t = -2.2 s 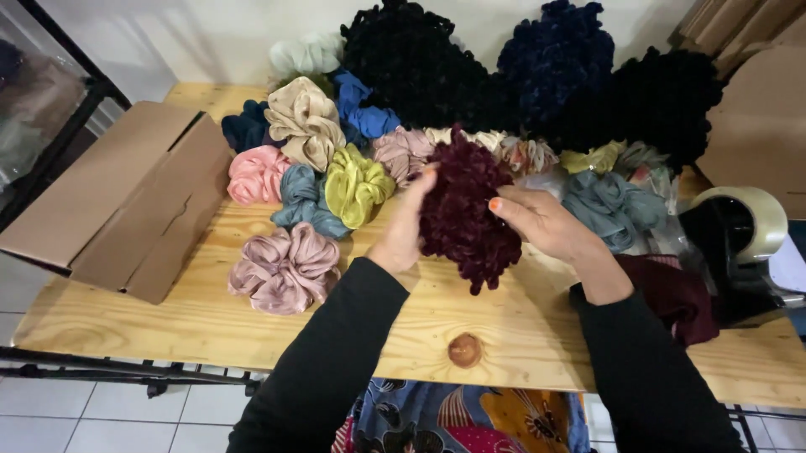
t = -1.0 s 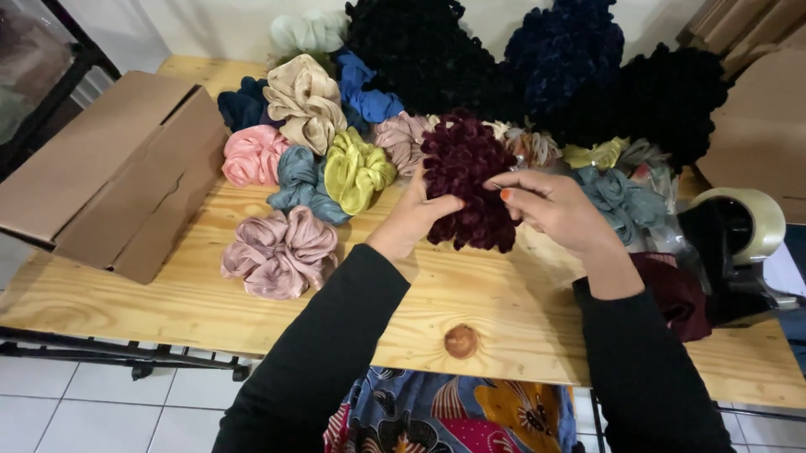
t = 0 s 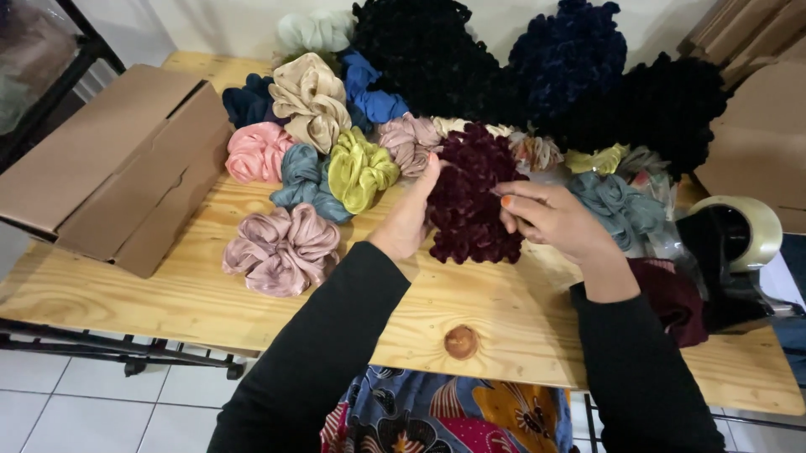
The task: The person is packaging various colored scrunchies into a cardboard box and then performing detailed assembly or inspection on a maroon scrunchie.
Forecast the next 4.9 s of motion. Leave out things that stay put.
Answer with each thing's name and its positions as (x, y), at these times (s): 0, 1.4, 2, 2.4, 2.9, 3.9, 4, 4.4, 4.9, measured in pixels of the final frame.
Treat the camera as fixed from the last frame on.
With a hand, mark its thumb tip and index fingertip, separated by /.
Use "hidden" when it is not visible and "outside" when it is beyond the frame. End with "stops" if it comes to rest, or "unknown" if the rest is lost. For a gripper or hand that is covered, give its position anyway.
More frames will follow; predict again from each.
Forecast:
thin metal needle: hidden hidden (515, 188) (505, 198) (505, 196) (506, 199) (505, 200) (497, 202) (496, 213)
left hand: (446, 159)/(467, 173) (486, 210)/(478, 208) (469, 207)/(464, 185) (484, 218)/(482, 175) (479, 197)/(469, 172) (471, 206)/(474, 191) (470, 207)/(474, 193) (478, 198)/(468, 202) (489, 215)/(462, 168)
right hand: (507, 201)/(488, 189) (506, 204)/(490, 194) (523, 194)/(502, 180) (515, 202)/(495, 188) (519, 199)/(500, 189) (519, 202)/(500, 189) (523, 201)/(504, 185) (508, 209)/(488, 194) (512, 216)/(487, 188)

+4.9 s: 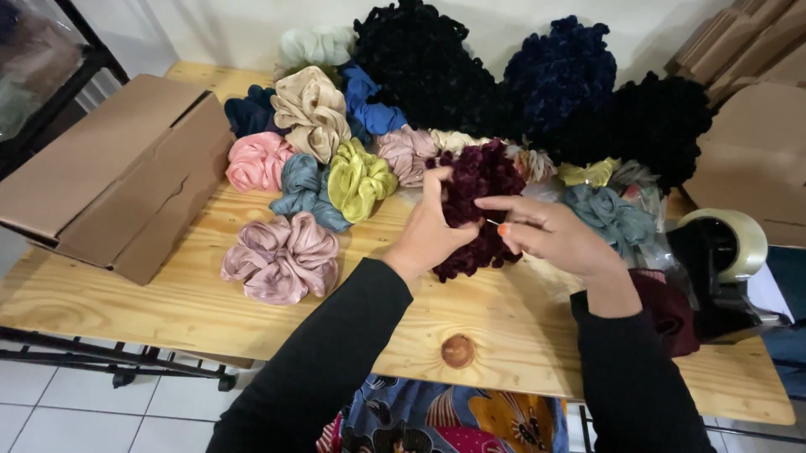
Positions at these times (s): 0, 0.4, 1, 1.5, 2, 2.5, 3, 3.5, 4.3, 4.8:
thin metal needle: (492, 223) (491, 229) (505, 208) (511, 211) (508, 210) (505, 210) (500, 209) (505, 213) (494, 223) (487, 231)
left hand: (486, 224)/(460, 178) (471, 195)/(471, 189) (467, 228)/(471, 211) (469, 230)/(473, 215) (477, 232)/(484, 205) (478, 210)/(455, 207) (487, 233)/(473, 202) (476, 206)/(464, 171) (470, 198)/(471, 175) (489, 197)/(474, 177)
right hand: (508, 226)/(484, 198) (507, 233)/(481, 212) (516, 214)/(495, 197) (524, 213)/(499, 201) (521, 208)/(504, 197) (517, 214)/(497, 204) (511, 211)/(494, 206) (518, 215)/(496, 203) (510, 227)/(492, 205) (502, 236)/(483, 215)

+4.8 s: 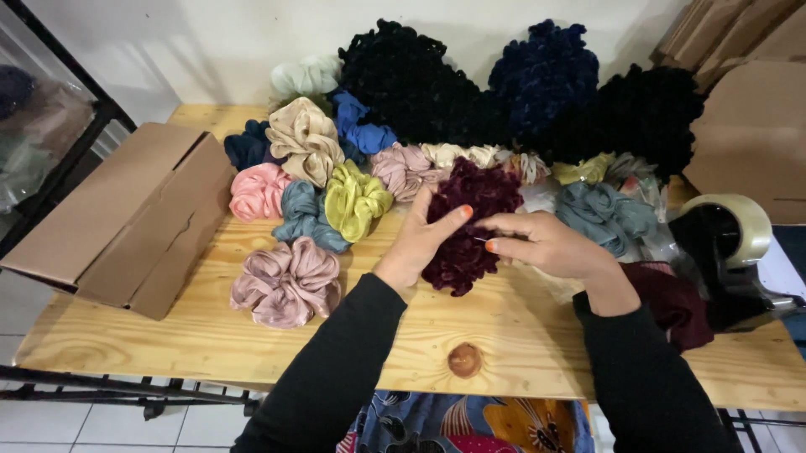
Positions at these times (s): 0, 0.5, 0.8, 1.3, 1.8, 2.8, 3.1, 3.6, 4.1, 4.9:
maroon ruffled velvet scrunchie: (470, 223) (469, 187) (467, 187) (469, 191) (474, 195) (477, 200) (477, 202) stops
thin metal needle: (481, 240) (488, 193) (483, 182) (501, 180) (486, 196) (495, 199) (498, 201) hidden hidden (499, 204)
left hand: (476, 209)/(461, 190) (459, 194)/(457, 168) (462, 181)/(458, 178) (462, 202)/(456, 178) (456, 212)/(472, 153) (474, 200)/(460, 175) (469, 209)/(477, 183) (473, 200)/(469, 194) (477, 206)/(465, 192) (475, 206)/(468, 163)
right hand: (496, 244)/(476, 225) (505, 201)/(483, 182) (494, 191)/(480, 173) (513, 189)/(491, 176) (502, 201)/(480, 186) (515, 198)/(491, 177) (517, 205)/(490, 190) (518, 187)/(497, 178) (523, 194)/(498, 182) (519, 206)/(492, 193)

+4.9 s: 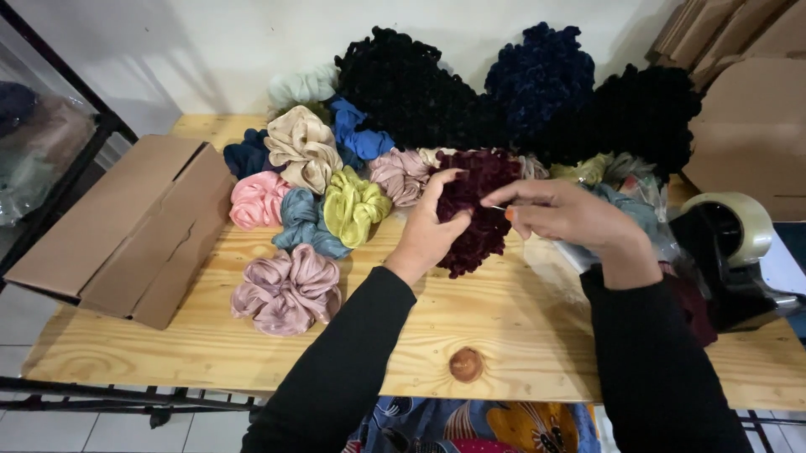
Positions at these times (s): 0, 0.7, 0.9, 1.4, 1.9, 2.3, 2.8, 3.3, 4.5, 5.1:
thin metal needle: (497, 208) (491, 210) (504, 196) (499, 208) (494, 220) (515, 197) (516, 193) (516, 190) hidden hidden
left hand: (474, 210)/(466, 167) (474, 212)/(469, 200) (472, 220)/(465, 206) (477, 225)/(469, 210) (454, 183)/(467, 176) (482, 217)/(460, 177) (484, 226)/(467, 176) (482, 208)/(469, 204) (487, 219)/(466, 163) (480, 227)/(482, 196)
right hand: (517, 210)/(491, 197) (511, 212)/(484, 196) (515, 203)/(490, 191) (529, 192)/(506, 176) (510, 222)/(478, 199) (527, 202)/(498, 190) (516, 196)/(496, 184) (530, 195)/(510, 183) (523, 190)/(502, 175) (521, 191)/(504, 182)

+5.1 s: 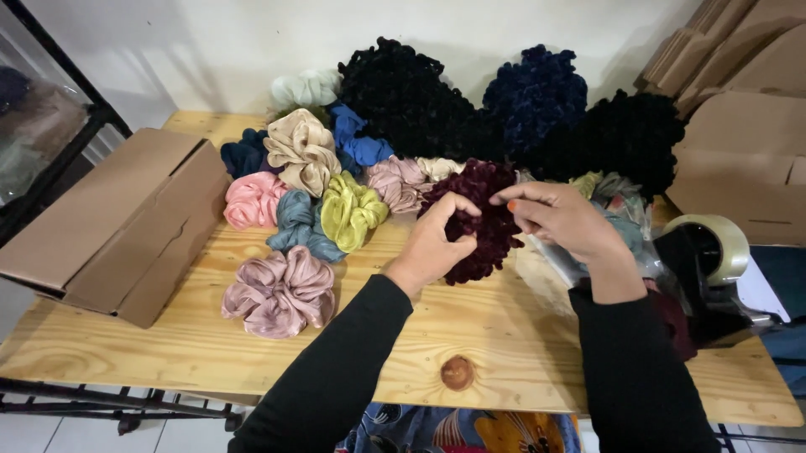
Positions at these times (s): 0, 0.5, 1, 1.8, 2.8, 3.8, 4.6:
left hand: (476, 236)/(480, 206) (479, 242)/(480, 186) (477, 228)/(471, 205) (463, 221)/(461, 177) (467, 206)/(464, 208) (469, 215)/(459, 207) (467, 214)/(453, 202)
right hand: (518, 203)/(501, 194) (509, 216)/(486, 204) (510, 206)/(490, 188) (499, 214)/(482, 203) (504, 219)/(484, 205) (500, 222)/(483, 193) (510, 220)/(491, 205)

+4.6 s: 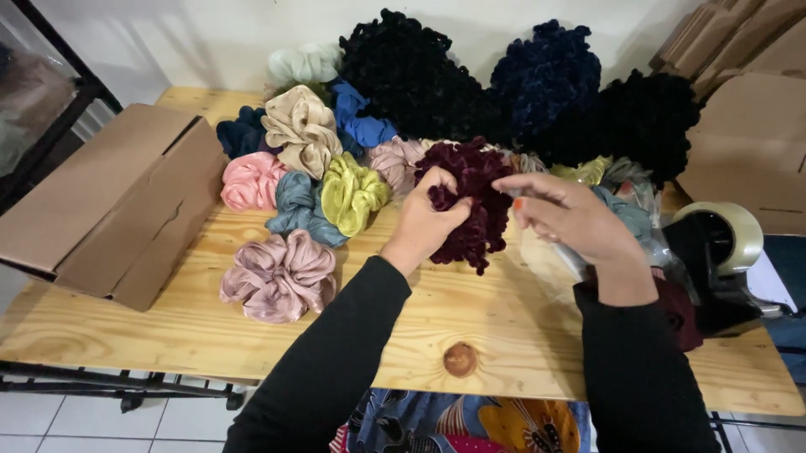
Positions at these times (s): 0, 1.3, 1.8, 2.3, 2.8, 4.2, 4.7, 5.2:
thin metal needle: (510, 196) (498, 219) (501, 209) (505, 214) (503, 201) (516, 194) (513, 191) (499, 208)
left hand: (472, 198)/(458, 186) (475, 198)/(465, 199) (481, 213)/(466, 201) (483, 215)/(476, 162) (478, 222)/(486, 204) (475, 205)/(458, 183) (481, 216)/(477, 188) (482, 206)/(475, 171)
right hand: (518, 205)/(498, 189) (514, 220)/(488, 203) (513, 210)/(494, 197) (521, 221)/(495, 199) (519, 209)/(498, 192) (527, 200)/(511, 181) (522, 202)/(504, 180) (513, 213)/(496, 195)

